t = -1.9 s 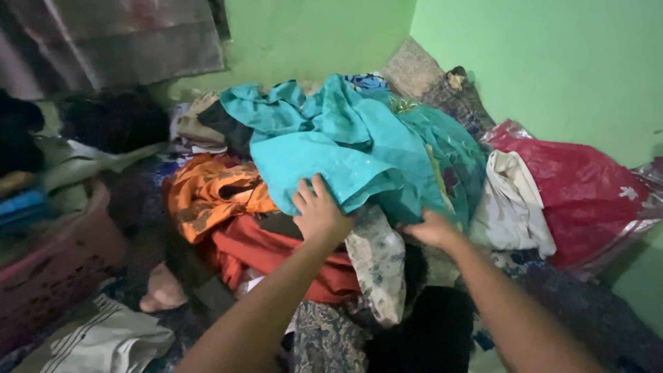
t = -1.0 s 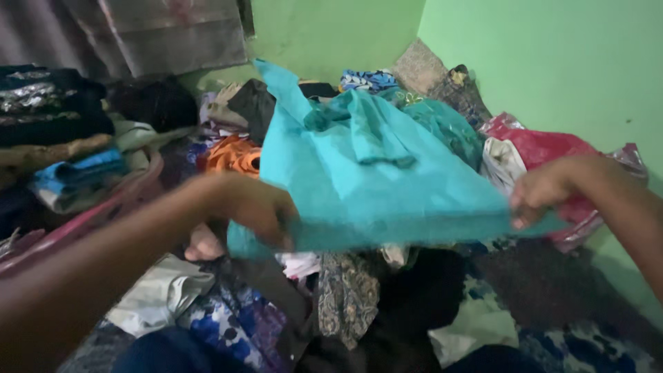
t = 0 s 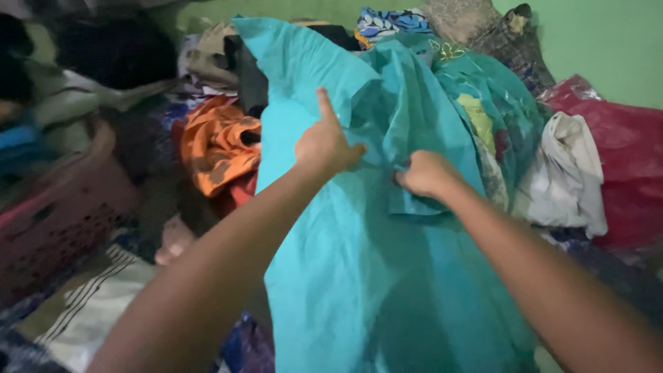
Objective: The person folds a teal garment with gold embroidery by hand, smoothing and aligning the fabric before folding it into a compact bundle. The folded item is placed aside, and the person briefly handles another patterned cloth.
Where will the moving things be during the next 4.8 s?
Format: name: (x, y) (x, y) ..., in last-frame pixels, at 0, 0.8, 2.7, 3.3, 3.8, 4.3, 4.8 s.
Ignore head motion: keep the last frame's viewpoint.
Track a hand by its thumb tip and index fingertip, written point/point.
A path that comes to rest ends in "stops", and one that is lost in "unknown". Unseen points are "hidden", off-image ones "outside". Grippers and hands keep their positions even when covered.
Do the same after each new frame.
teal garment with gold embroidery: (373, 202) (379, 201) (348, 155) (360, 208) (354, 186) (368, 241) (372, 233)
left hand: (361, 152)/(314, 87) (228, 116)/(252, 122) (296, 48)/(279, 31) (355, 136)/(338, 115) (309, 136)/(284, 123) (323, 255)/(284, 203) (291, 275)/(286, 298)
right hand: (389, 176)/(411, 167) (502, 149)/(511, 144) (377, 59)/(386, 25) (366, 136)/(378, 113) (389, 147)/(386, 138) (446, 239)/(454, 227) (502, 301)/(507, 308)

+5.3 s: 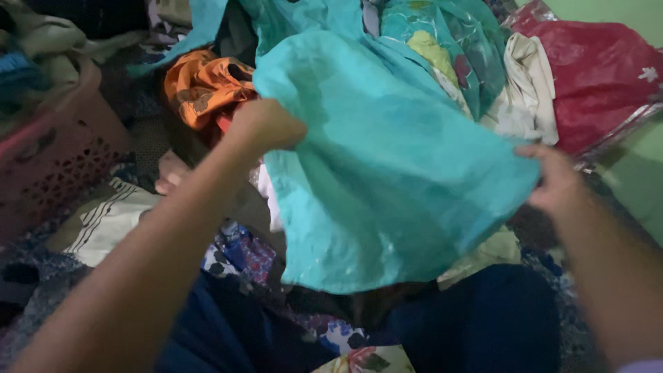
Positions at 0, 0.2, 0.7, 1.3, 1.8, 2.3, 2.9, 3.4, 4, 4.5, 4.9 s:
teal garment with gold embroidery: (368, 130) (387, 112) (357, 134) (356, 143) (353, 138) (345, 132) (348, 123) (359, 128) (358, 130) (359, 136) (359, 141)
left hand: (289, 133)/(275, 134) (295, 105)/(288, 116) (334, 151)/(306, 130) (377, 147)/(359, 118) (379, 143)/(360, 115) (364, 83)/(353, 57) (356, 91)/(343, 66) (347, 96)/(326, 74) (417, 185)/(399, 162) (415, 224)/(400, 190) (387, 178)/(368, 184)
right hand: (519, 148)/(508, 149) (582, 124)/(565, 131) (465, 169)/(468, 175) (424, 104)/(429, 102) (414, 92)/(429, 76) (372, 115)/(376, 116) (440, 28)/(443, 27) (434, 108)/(451, 111) (475, 184)/(467, 195) (474, 187)/(478, 187) (399, 195)/(400, 187)

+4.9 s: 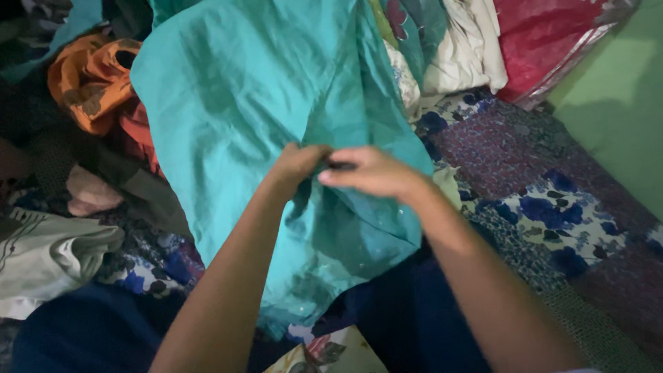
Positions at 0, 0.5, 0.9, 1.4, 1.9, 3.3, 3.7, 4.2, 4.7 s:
teal garment with gold embroidery: (285, 114) (283, 125) (284, 120) (287, 122) (283, 119) (288, 116) (282, 109) (287, 113) (254, 115)
left hand: (324, 150)/(308, 159) (325, 154)/(328, 167) (409, 134)/(405, 147) (406, 173)/(385, 144) (387, 178)/(371, 153) (383, 187)/(370, 153) (344, 137)/(323, 91) (337, 147)/(314, 100) (303, 111)/(292, 115)
right hand: (335, 169)/(339, 159) (427, 157)/(418, 166) (467, 180)/(456, 175) (462, 191)/(465, 180) (472, 136)/(449, 153) (431, 152)/(432, 155) (400, 128)/(406, 141) (420, 129)/(433, 147) (329, 161)/(334, 148)

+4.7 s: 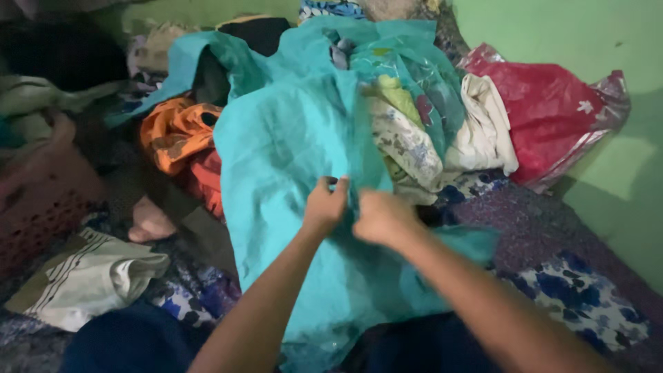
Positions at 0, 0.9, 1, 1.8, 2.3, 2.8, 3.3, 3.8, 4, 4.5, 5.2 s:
teal garment with gold embroidery: (306, 181) (307, 183) (302, 189) (321, 188) (329, 187) (330, 186) (314, 187) (304, 181) (303, 185) (313, 185) (315, 200)
left hand: (345, 181)/(334, 184) (352, 243)/(350, 244) (348, 230)/(348, 232) (493, 252)/(490, 203) (544, 259)/(518, 192) (427, 261)/(400, 231) (359, 229)/(371, 235) (331, 232)/(335, 242) (354, 237)/(345, 254) (359, 270)/(349, 273) (409, 188)/(379, 164)
right hand: (365, 224)/(369, 214) (411, 220)/(419, 225) (403, 246)/(409, 250) (515, 228)/(515, 240) (544, 233)/(531, 225) (554, 248)/(541, 242) (401, 338)/(397, 302) (416, 271)/(418, 251) (422, 315)/(420, 268) (432, 306)/(436, 287) (427, 322)/(447, 316)

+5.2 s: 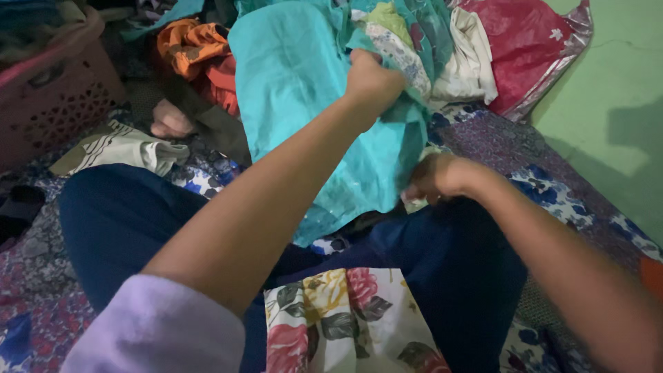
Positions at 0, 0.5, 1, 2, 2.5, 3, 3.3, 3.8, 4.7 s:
teal garment with gold embroidery: (316, 88) (324, 82) (324, 79) (323, 83) (320, 87) (319, 93) (316, 95) (313, 86) (296, 115)
left hand: (399, 77)/(374, 58) (432, 32)/(408, 16) (436, 24)/(425, 7) (429, 76)/(422, 70) (426, 87)/(429, 85) (362, 192)/(349, 197) (345, 138)/(341, 140) (325, 61)/(325, 68) outside/(342, 1)
right hand: (406, 199)/(423, 200) (405, 140)/(418, 125) (404, 130)/(424, 115) (447, 189)/(463, 179) (445, 157)/(455, 123) (440, 207)/(426, 197) (408, 164)/(411, 147) (394, 173)/(388, 185) (364, 21)/(368, 15)

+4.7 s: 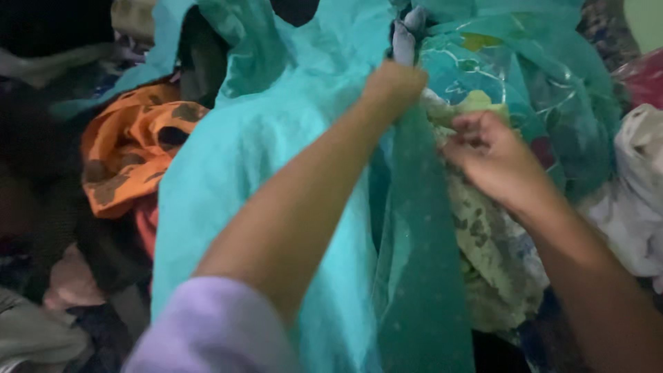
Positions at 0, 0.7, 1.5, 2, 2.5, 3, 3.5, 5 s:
teal garment with gold embroidery: (321, 238) (323, 218) (327, 229) (321, 214) (324, 230) (321, 251) (325, 281) (388, 316)
left hand: (423, 69)/(410, 72) (361, 34)/(368, 29) (331, 55)/(339, 45) (367, 107)/(362, 81) (362, 143)/(353, 102) (368, 261)/(337, 202) (245, 312)/(216, 303) outside
right hand: (444, 144)/(452, 124) (401, 107)/(373, 122) (394, 89)/(399, 95) (334, 139)/(339, 105) (342, 215)/(360, 182) (349, 328)/(372, 276) outside/(338, 330) outside

